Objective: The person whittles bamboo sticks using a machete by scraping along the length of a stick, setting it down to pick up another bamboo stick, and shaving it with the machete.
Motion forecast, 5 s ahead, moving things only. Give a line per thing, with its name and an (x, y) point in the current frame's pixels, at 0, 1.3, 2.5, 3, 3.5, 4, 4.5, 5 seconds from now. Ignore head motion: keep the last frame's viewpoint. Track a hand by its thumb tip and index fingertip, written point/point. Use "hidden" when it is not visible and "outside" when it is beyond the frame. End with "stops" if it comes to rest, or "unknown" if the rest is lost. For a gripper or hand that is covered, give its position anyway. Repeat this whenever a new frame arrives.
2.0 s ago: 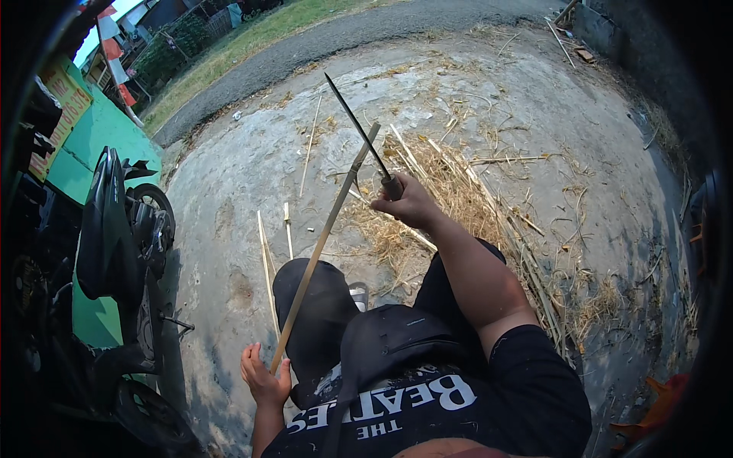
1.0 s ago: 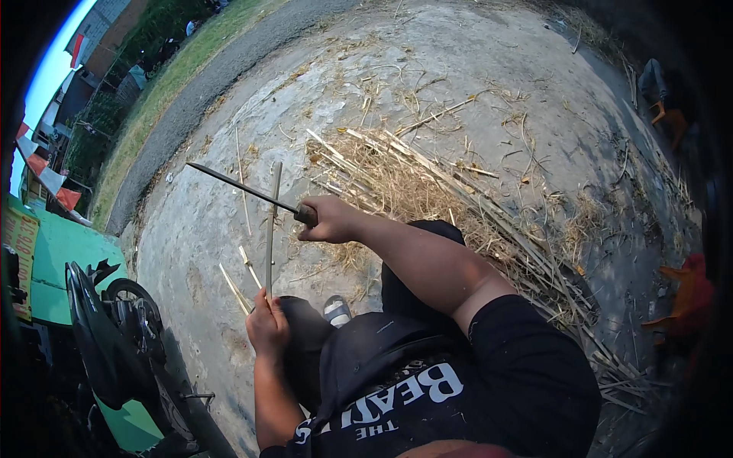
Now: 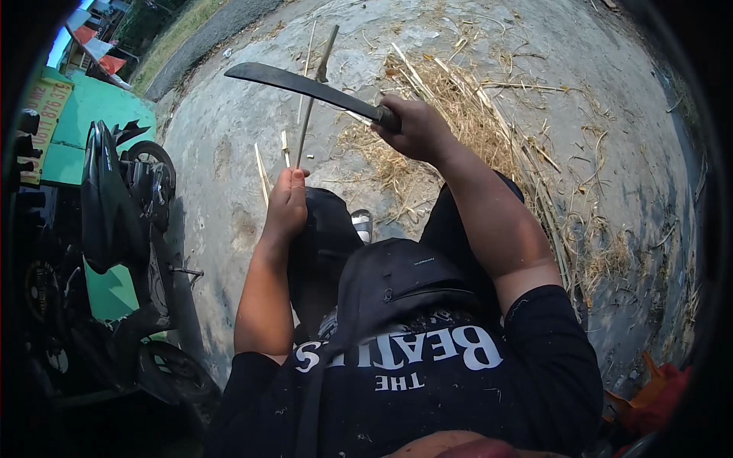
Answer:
machete with dark handle: (321, 92) (332, 100) (325, 110) (334, 89) (346, 85) (327, 102) (318, 106) (312, 103)
long bamboo stick with a knot: (300, 155) (319, 169) (319, 169) (322, 168) (320, 173) (319, 175) (316, 174) (314, 172)
left hand: (295, 173)/(302, 176) (318, 180)/(314, 193) (320, 178)/(317, 191) (323, 178)/(319, 190) (320, 182)/(316, 193) (320, 180)/(319, 193) stops
right hand: (372, 129)/(383, 118) (392, 117)/(395, 115) (392, 116)/(392, 113) (395, 118)/(391, 110) (399, 117)/(396, 110) (388, 120)/(384, 114) (376, 130)/(374, 124) (373, 123)/(372, 117)

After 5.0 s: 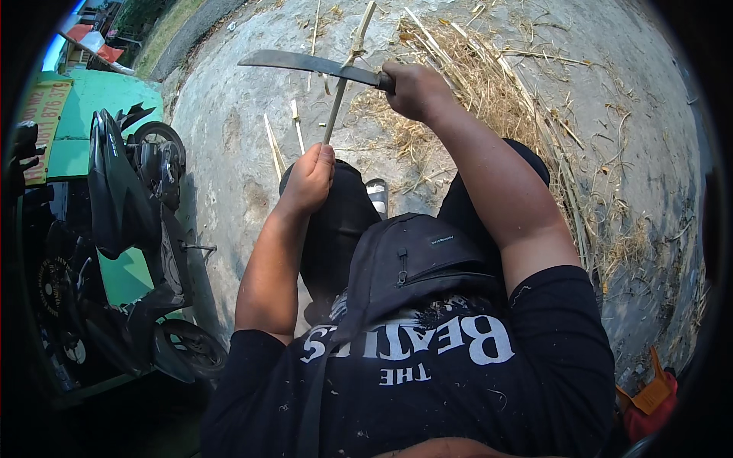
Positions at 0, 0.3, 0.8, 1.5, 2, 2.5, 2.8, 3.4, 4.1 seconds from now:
machete with dark handle: (323, 66) (312, 97) (345, 59) (337, 68) (310, 107) (418, 18) (422, 14) (422, 6) (398, 16)
long bamboo stick with a knot: (326, 139) (328, 138) (333, 139) (329, 141) (326, 148) (323, 142) (322, 140) (306, 131) (317, 145)
left hand: (328, 147)/(334, 166) (329, 145)/(334, 161) (334, 145)/(332, 160) (332, 148)/(329, 162) (325, 157)/(331, 174) (325, 152)/(331, 170) (328, 149)/(321, 154) (307, 145)/(298, 138) (316, 157)/(318, 157)
right hand: (390, 86)/(389, 81) (387, 102)/(384, 97) (407, 91)/(402, 85) (400, 95)/(395, 91) (381, 96)/(382, 92) (392, 57)/(402, 60) (394, 46)/(402, 59) (382, 53)/(393, 60) (383, 64)/(390, 57)

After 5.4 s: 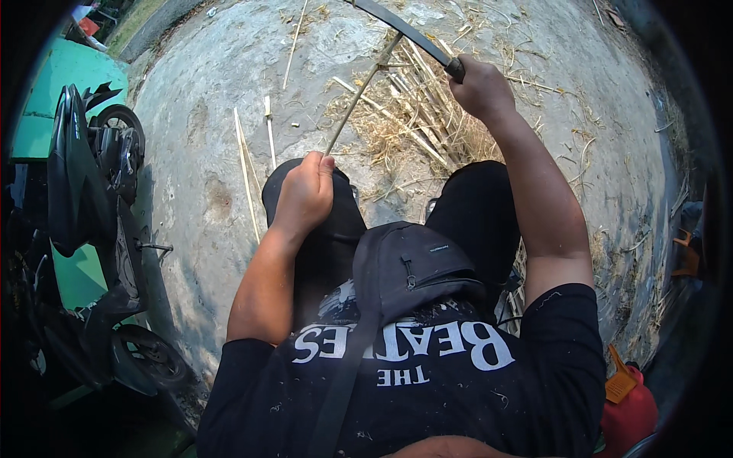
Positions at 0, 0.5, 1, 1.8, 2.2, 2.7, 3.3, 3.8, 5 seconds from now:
machete with dark handle: (410, 32) (349, 69) (339, 91) (320, 110) (316, 120) (336, 58) (333, 88) (320, 133) (324, 111)
long bamboo stick with a knot: (328, 150) (316, 153) (322, 152) (316, 154) (313, 152) (320, 159) (297, 186) (284, 197) (279, 190)
left hand: (329, 156)/(323, 169) (317, 162)/(316, 171) (323, 158)/(323, 169) (316, 160)/(331, 172) (311, 156)/(327, 168) (322, 160)/(328, 175) (299, 187)/(301, 192) (291, 197)/(279, 215) (285, 191)/(272, 205)
right hand: (448, 76)/(453, 76) (419, 93)/(423, 89) (410, 94)/(415, 91) (398, 105)/(402, 104) (391, 106)/(398, 103) (404, 72)/(410, 70) (407, 93)/(409, 90) (383, 137)/(394, 124) (391, 108)/(394, 108)

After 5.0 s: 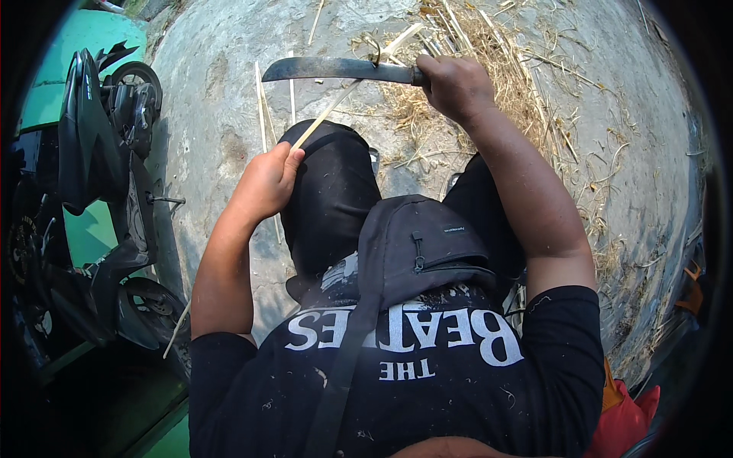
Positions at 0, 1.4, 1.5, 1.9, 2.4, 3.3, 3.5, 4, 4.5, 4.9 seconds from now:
machete with dark handle: (349, 69) (350, 70) (355, 65) (348, 74) (354, 73) (341, 64) (349, 87) (346, 94) (346, 80) (407, 37)
long bamboo stick with a knot: (293, 150) (295, 149) (296, 148) (295, 151) (290, 150) (287, 149) (286, 158) (288, 162) (288, 169) (290, 170)
left hand: (300, 151)/(285, 165) (302, 150)/(284, 164) (305, 150)/(286, 164) (305, 151)/(286, 164) (296, 149)/(281, 161) (290, 153)/(281, 171) (286, 159)/(279, 178) (291, 165)/(280, 182) (292, 169)/(277, 187) (302, 167)/(282, 181)
right hand: (424, 74)/(427, 74) (425, 91)/(422, 85) (428, 88)/(425, 82) (421, 92)/(416, 89) (419, 86)/(416, 83) (416, 70)/(418, 72) (419, 76)/(422, 79) (412, 89)/(413, 89) (419, 80)/(420, 80) (396, 76)/(410, 73)

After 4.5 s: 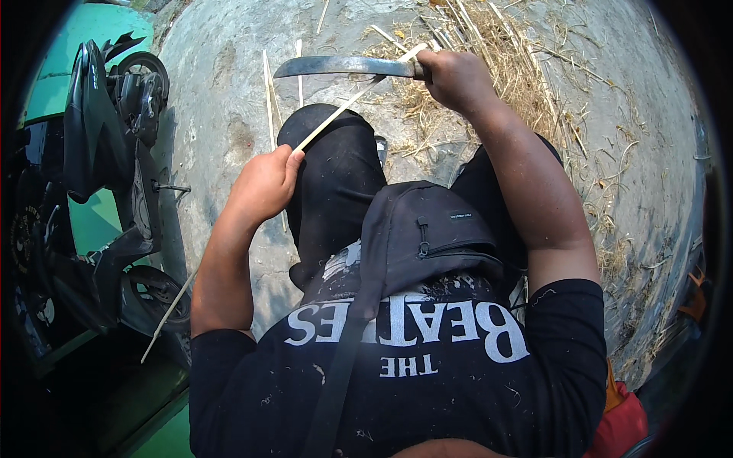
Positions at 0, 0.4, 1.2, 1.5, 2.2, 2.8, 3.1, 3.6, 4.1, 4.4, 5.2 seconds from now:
machete with dark handle: (355, 65) (417, 23) (469, 22) (477, 20) (551, 25) (508, 5) (512, 1) (470, 1) (455, 1) (451, 1) (518, 5)
long bamboo stick with a knot: (294, 152) (296, 152) (313, 138) (319, 139) (273, 149) (302, 133) (308, 134) (338, 111) (352, 113) (353, 112) (342, 108)
left hand: (299, 152)/(283, 170) (308, 149)/(288, 164) (322, 141)/(303, 154) (324, 142)/(306, 156) (279, 152)/(274, 171) (312, 133)/(302, 151) (322, 128)/(310, 143) (348, 116)/(343, 118) (359, 116)/(348, 127) (358, 115)/(347, 127) (347, 111)/(338, 127)
right hand: (429, 66)/(430, 66) (406, 61)/(419, 59) (444, 40)/(442, 44) (453, 30)/(451, 33) (522, 17)/(529, 21) (477, 27)/(486, 29) (478, 27)/(484, 30) (448, 37)/(467, 28) (429, 35)/(444, 26) (435, 34)/(449, 20) (494, 23)/(500, 20)

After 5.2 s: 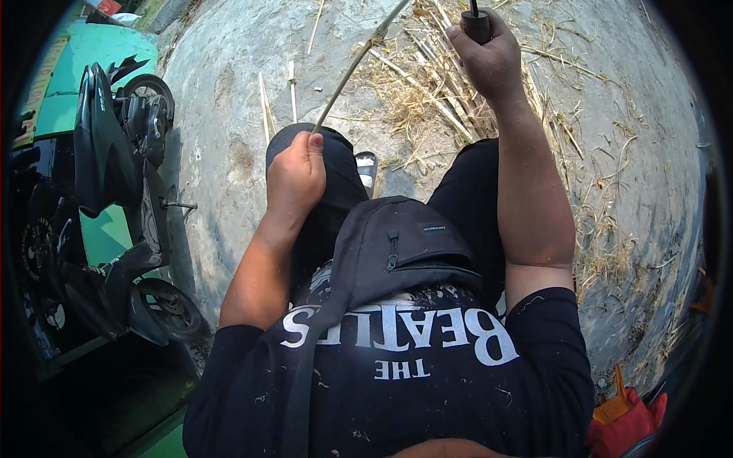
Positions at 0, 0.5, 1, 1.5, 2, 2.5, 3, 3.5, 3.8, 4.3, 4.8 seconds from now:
machete with dark handle: (474, 7) (332, 30) (334, 59) (333, 52) (346, 40) (343, 37) (347, 28) outside outside (566, 0) hidden
long bamboo stick with a knot: (314, 132) (310, 130) (307, 136) (307, 135) (311, 134) (308, 130) (311, 129) (261, 174) (186, 190) (213, 232) (213, 232)
left hand: (317, 135)/(313, 149) (315, 131)/(310, 148) (316, 134)/(309, 151) (317, 132)/(311, 148) (319, 131)/(311, 147) (318, 129)/(312, 145) (319, 127)/(314, 143) (300, 145)/(292, 151) (232, 144)/(232, 144) (276, 223)/(277, 222) (316, 255)/(320, 258)
right hand: (451, 29)/(460, 26) (413, 61)/(415, 52) (409, 75)/(410, 70) (405, 75)/(407, 70) (409, 79)/(407, 75) (415, 60)/(416, 61) (415, 57)/(422, 57) (409, 53)/(416, 45) (448, 51)/(456, 48) (543, 73)/(556, 75) (551, 209)/(556, 211)

